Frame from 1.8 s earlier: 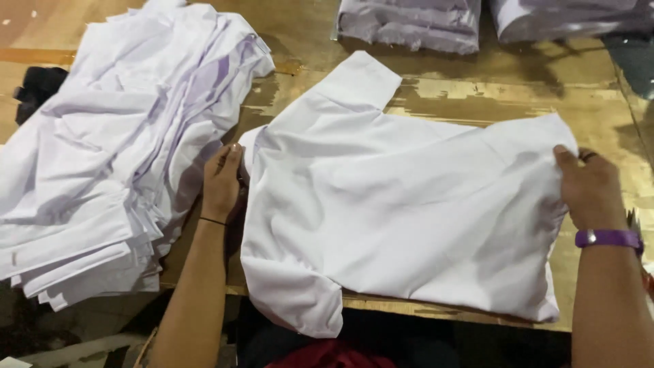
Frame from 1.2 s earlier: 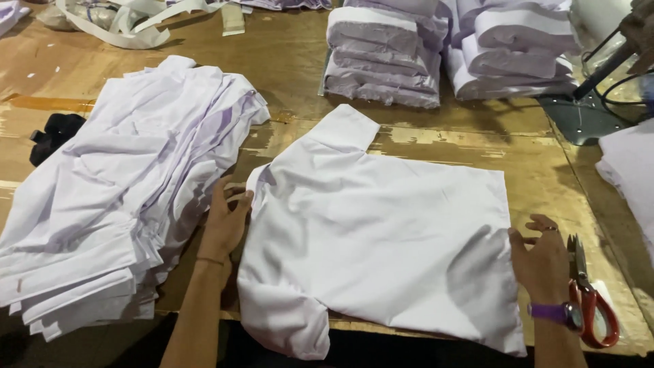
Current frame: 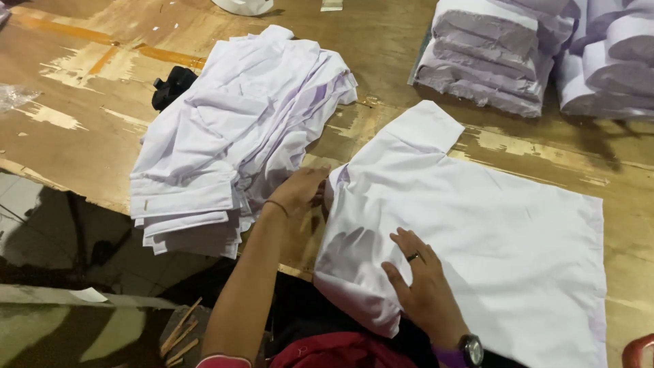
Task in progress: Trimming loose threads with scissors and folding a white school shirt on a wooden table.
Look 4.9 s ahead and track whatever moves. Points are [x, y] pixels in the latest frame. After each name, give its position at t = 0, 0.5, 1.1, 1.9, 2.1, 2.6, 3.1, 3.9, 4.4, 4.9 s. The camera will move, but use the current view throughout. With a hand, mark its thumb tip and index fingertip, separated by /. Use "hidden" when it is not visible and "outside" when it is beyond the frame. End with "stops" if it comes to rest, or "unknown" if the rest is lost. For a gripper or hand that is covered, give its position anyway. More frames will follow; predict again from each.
white short-sleeved school shirt: [460, 250] [457, 244] [452, 242] [455, 245] [455, 248] [457, 256] [443, 230] [450, 227] [449, 230] [454, 243]
left hand: [328, 167]/[325, 179] [340, 162]/[336, 146] [326, 277]/[313, 287] [313, 282]/[350, 271] [303, 266]/[331, 260] [346, 214]/[327, 203] [341, 194]/[328, 189] [337, 193]/[330, 203] [347, 199]/[318, 183] [348, 170]/[334, 179]
right hand: [388, 267]/[394, 236] [369, 295]/[381, 257] outside [617, 358]/[618, 350] outside/[605, 358] [410, 197]/[394, 182] [349, 160]/[350, 164] [338, 170]/[349, 171] [423, 201]/[423, 180] [471, 350]/[495, 301]

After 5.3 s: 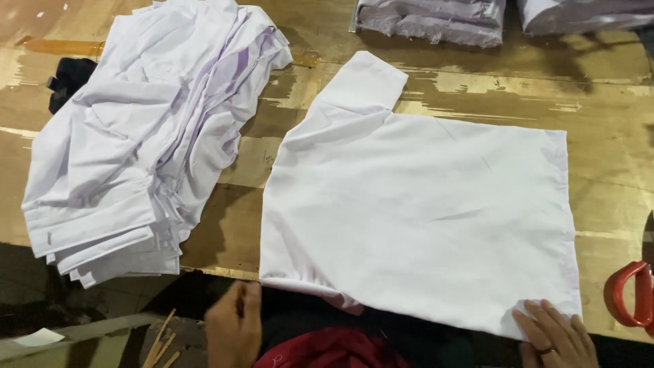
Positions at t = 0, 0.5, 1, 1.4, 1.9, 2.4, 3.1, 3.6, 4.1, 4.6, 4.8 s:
white short-sleeved school shirt: [414, 210] [414, 218] [410, 204] [414, 195] [416, 191] [419, 185] [417, 183] [420, 191] [424, 194] [422, 200] [420, 202]
left hand: [255, 280]/[254, 299] [260, 317]/[254, 291] [259, 265]/[279, 251] [268, 214]/[286, 197] [264, 201]/[274, 170] [276, 159]/[293, 124] [294, 184]/[278, 162] [274, 194]/[266, 194] [274, 206]/[267, 212] [276, 234]/[271, 238] [277, 235]/[276, 241]
right hand: [527, 335]/[516, 310] [571, 348]/[559, 328] [606, 291]/[605, 286] [584, 237]/[595, 232] [562, 238]/[586, 228] [579, 210]/[590, 214] [579, 209]/[603, 204] [610, 230]/[623, 231] [597, 249]/[620, 236] [566, 263]/[586, 241] [411, 256]/[432, 214]

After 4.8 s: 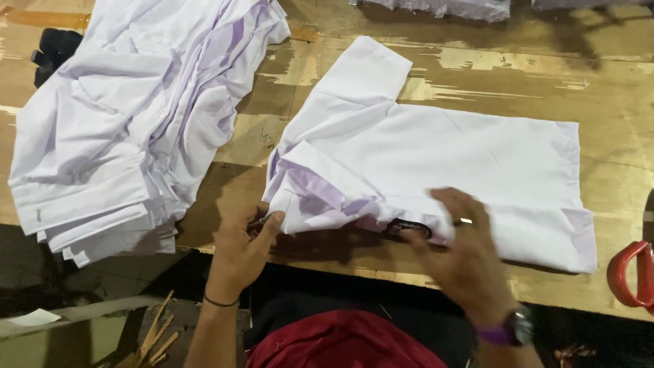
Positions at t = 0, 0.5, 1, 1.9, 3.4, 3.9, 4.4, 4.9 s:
white short-sleeved school shirt: [424, 179] [419, 188] [415, 175] [421, 178] [413, 190] [414, 190] [415, 189] [407, 188]
left hand: [278, 213]/[276, 220] [272, 211]/[264, 205] [288, 180]/[276, 157] [296, 187]/[281, 181] [286, 226]/[286, 194] [316, 170]/[290, 141] [308, 173]/[292, 142] [360, 230]/[346, 185]
right hand: [415, 233]/[436, 190] [356, 118]/[350, 125] [341, 167]/[348, 125] [430, 242]/[451, 210] [568, 260]/[574, 260] [559, 265]/[567, 257] [545, 260]/[566, 266] [371, 283]/[388, 241]

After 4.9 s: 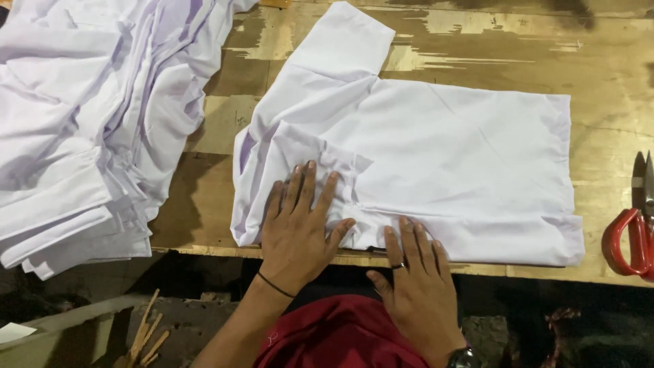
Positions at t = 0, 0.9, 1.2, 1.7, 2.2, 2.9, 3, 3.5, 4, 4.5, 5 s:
white short-sleeved school shirt: [401, 172] [406, 172] [409, 165] [407, 171] [405, 176] [406, 177] [405, 177] [398, 172] [403, 164] [405, 167] [422, 170]
left hand: [353, 220]/[334, 172] [266, 173]/[231, 157] [260, 150]/[252, 147] [294, 182]/[260, 120] [272, 202]/[265, 155] [271, 222]/[272, 185] [269, 225]/[265, 185] [326, 204]/[313, 195] [331, 184]/[310, 176] [402, 269]/[388, 215] [346, 226]/[335, 184]
right hand: [367, 274]/[382, 229] [290, 151]/[300, 138] [298, 162]/[313, 137] [304, 145]/[321, 137] [336, 177]/[331, 161] [330, 242]/[321, 237] [328, 245]/[334, 243] [454, 232]/[460, 199] [524, 219]/[534, 218] [429, 262]/[448, 219] [498, 251]/[506, 213]

